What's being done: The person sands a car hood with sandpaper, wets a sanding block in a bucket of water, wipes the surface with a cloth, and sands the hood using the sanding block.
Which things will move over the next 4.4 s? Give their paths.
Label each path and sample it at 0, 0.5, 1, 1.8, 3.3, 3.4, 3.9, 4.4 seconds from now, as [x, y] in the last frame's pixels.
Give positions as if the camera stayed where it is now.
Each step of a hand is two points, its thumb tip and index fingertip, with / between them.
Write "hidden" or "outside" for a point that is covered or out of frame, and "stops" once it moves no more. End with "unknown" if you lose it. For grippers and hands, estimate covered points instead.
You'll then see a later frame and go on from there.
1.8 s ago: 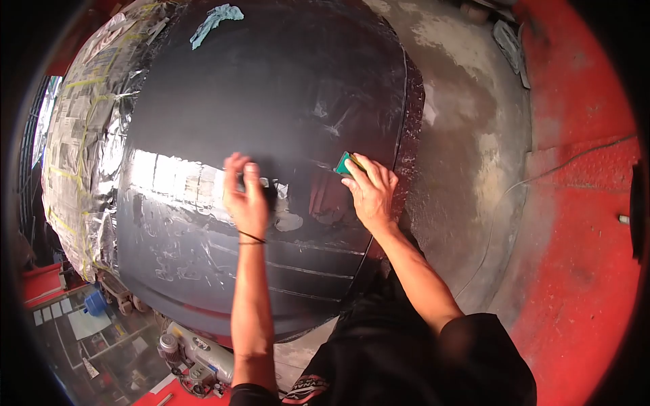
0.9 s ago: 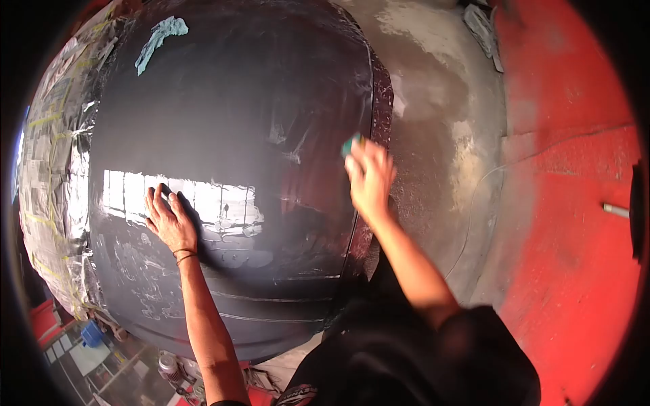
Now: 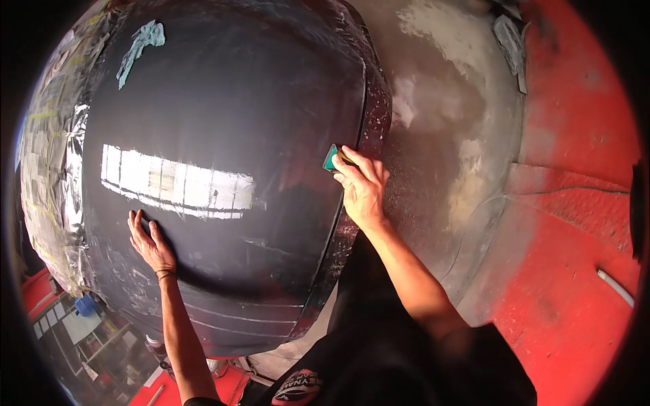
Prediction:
green sanding block: [335, 158] [290, 177] [243, 186] [202, 206] [124, 223] [113, 198] [124, 155] [166, 130]
left hand: [150, 222]/[138, 210] [153, 222]/[139, 211] [150, 222]/[139, 211] [149, 223]/[131, 222] [149, 291]/[139, 294] stops
right hand: [338, 165]/[334, 150] [299, 179]/[287, 168] [259, 185]/[238, 186] [211, 199]/[192, 199] [136, 226]/[125, 225] [122, 205]/[115, 199] [130, 164]/[128, 156] [175, 132]/[166, 121]

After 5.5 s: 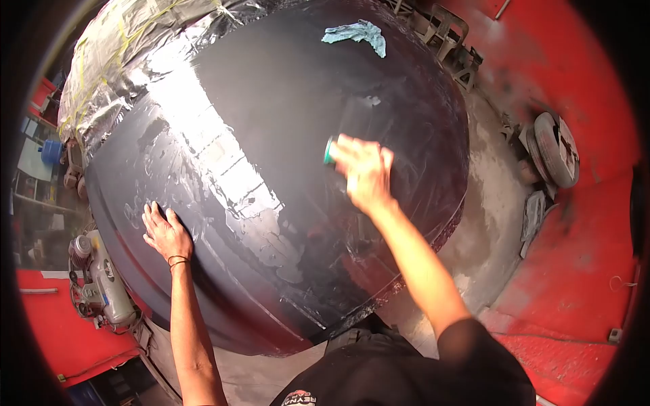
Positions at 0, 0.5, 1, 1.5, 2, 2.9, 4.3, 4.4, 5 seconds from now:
green sanding block: [332, 151] [371, 148] [402, 124] [418, 144] [439, 120] [434, 156] [373, 198] [343, 128] [308, 177]
right hand: [345, 162]/[338, 145] [375, 167]/[374, 150] [400, 143]/[403, 128] [418, 161]/[420, 146] [441, 137]/[439, 124] [441, 163]/[436, 151] [391, 196]/[375, 194] [366, 148]/[348, 140] [329, 184]/[314, 181]

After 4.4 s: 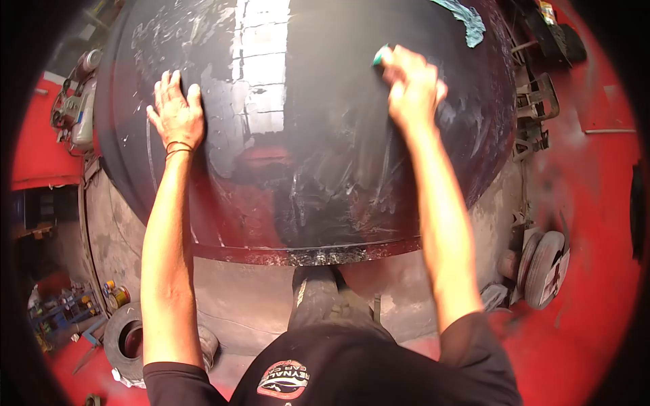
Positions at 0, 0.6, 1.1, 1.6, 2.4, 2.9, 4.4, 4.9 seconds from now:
green sanding block: [382, 58] [309, 75] [275, 69] [267, 72] [438, 153] [334, 138] [316, 231] [351, 236]
left hand: [194, 87]/[175, 72] [196, 86]/[175, 72] [196, 88]/[175, 73] [194, 86]/[175, 72] [198, 87]/[177, 72] [207, 90]/[181, 72] [207, 86]/[183, 70] [206, 84]/[182, 68]
right hand: [390, 94]/[378, 72] [325, 97]/[311, 81] [298, 91]/[279, 81] [282, 85]/[276, 70] [417, 158]/[432, 150] [315, 156]/[332, 141] [309, 229]/[334, 230] [337, 231]/[359, 236]

